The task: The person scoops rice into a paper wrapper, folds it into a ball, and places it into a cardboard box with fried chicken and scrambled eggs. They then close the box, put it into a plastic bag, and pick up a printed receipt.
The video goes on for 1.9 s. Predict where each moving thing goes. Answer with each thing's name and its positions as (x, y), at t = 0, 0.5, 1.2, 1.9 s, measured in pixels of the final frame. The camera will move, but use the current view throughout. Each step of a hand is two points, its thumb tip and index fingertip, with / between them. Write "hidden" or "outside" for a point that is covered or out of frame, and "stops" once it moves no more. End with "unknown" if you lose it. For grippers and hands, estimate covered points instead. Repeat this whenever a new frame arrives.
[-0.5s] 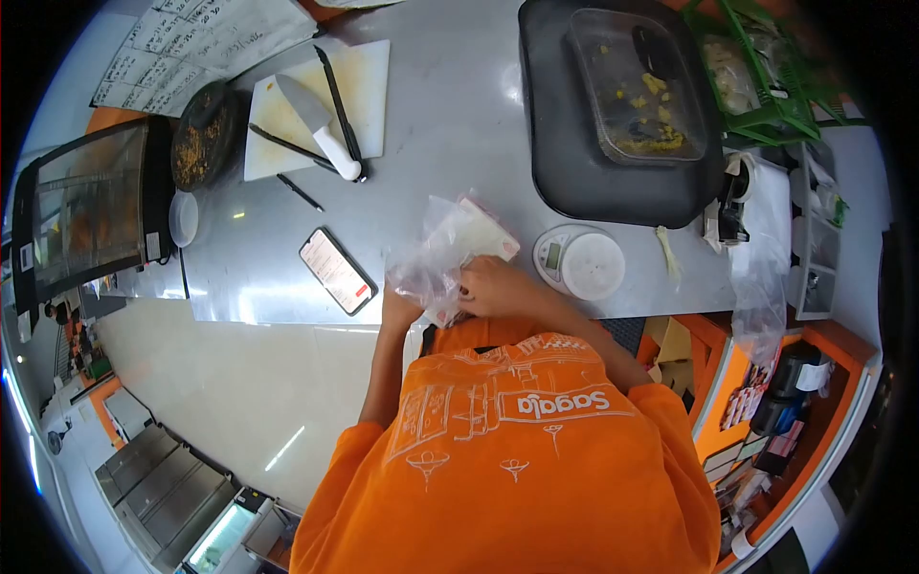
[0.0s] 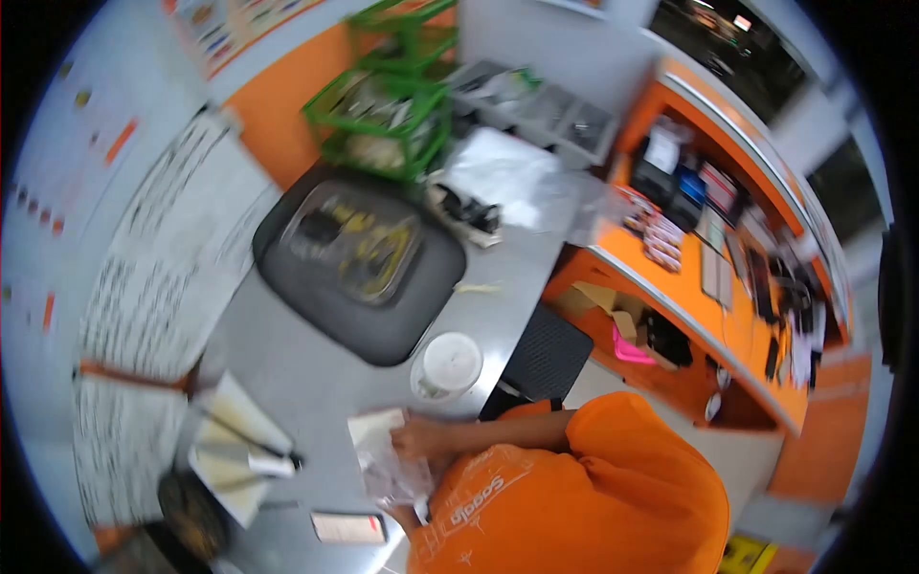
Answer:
left hand: (394, 468)/(377, 462) (386, 421)/(367, 413) (522, 312)/(511, 308) (662, 201)/(653, 191)
right hand: (420, 465)/(405, 454) (413, 463)/(412, 454) (668, 225)/(667, 232) (671, 180)/(665, 172)

